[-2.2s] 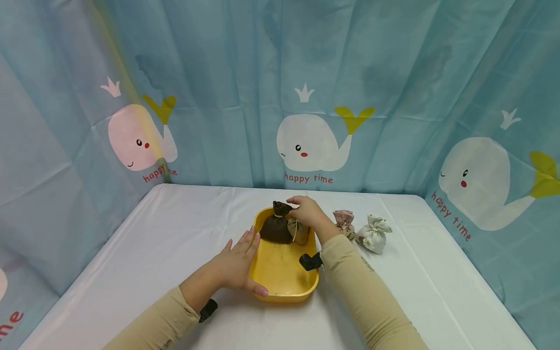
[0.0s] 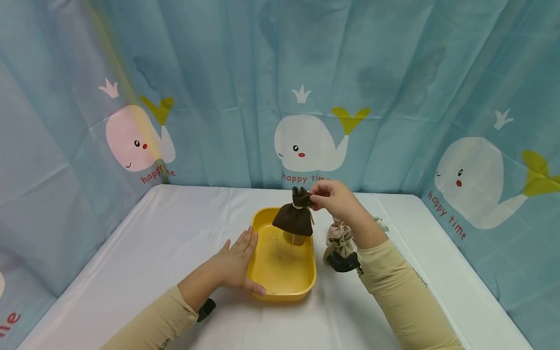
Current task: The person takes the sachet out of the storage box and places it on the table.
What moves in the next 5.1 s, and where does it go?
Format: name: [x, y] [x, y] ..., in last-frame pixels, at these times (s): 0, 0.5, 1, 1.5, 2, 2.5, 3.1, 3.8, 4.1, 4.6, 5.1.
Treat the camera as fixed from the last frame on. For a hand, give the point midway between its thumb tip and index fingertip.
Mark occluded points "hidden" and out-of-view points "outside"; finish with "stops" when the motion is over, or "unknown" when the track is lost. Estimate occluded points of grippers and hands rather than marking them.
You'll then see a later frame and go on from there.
dark brown sachet: [295, 217] [327, 212] [362, 219] [380, 229] [376, 242] [371, 248] [371, 251] [371, 251] [369, 254] [370, 252] [375, 245]
right hand: [305, 199] [341, 195] [379, 203] [398, 216] [390, 230] [382, 235] [384, 241] [383, 238] [382, 242] [386, 238] [390, 223]

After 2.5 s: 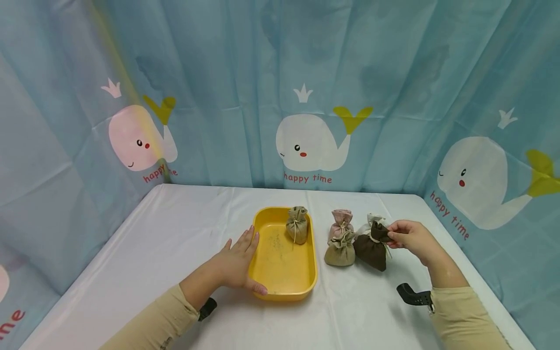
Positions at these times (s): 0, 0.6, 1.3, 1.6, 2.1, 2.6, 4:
right hand: [384, 235] [386, 241] [385, 238] [384, 242] [388, 238] [392, 224] [303, 198]

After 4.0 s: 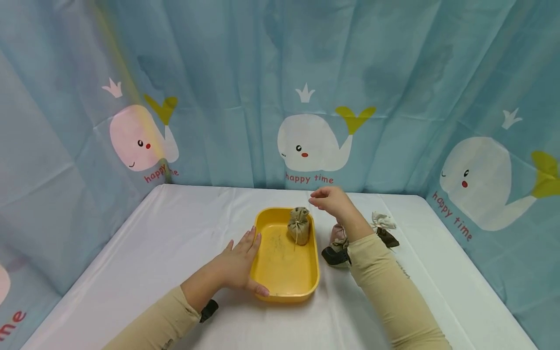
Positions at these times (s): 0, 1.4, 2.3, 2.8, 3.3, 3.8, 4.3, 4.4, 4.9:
tan burlap sachet: [299, 227] [298, 228] [299, 227] [302, 222] [325, 222] [356, 226] [375, 238] [376, 241] [377, 257]
right hand: [305, 198] [298, 217] [300, 212] [304, 207] [330, 205] [365, 209] [386, 220] [388, 224] [387, 243]

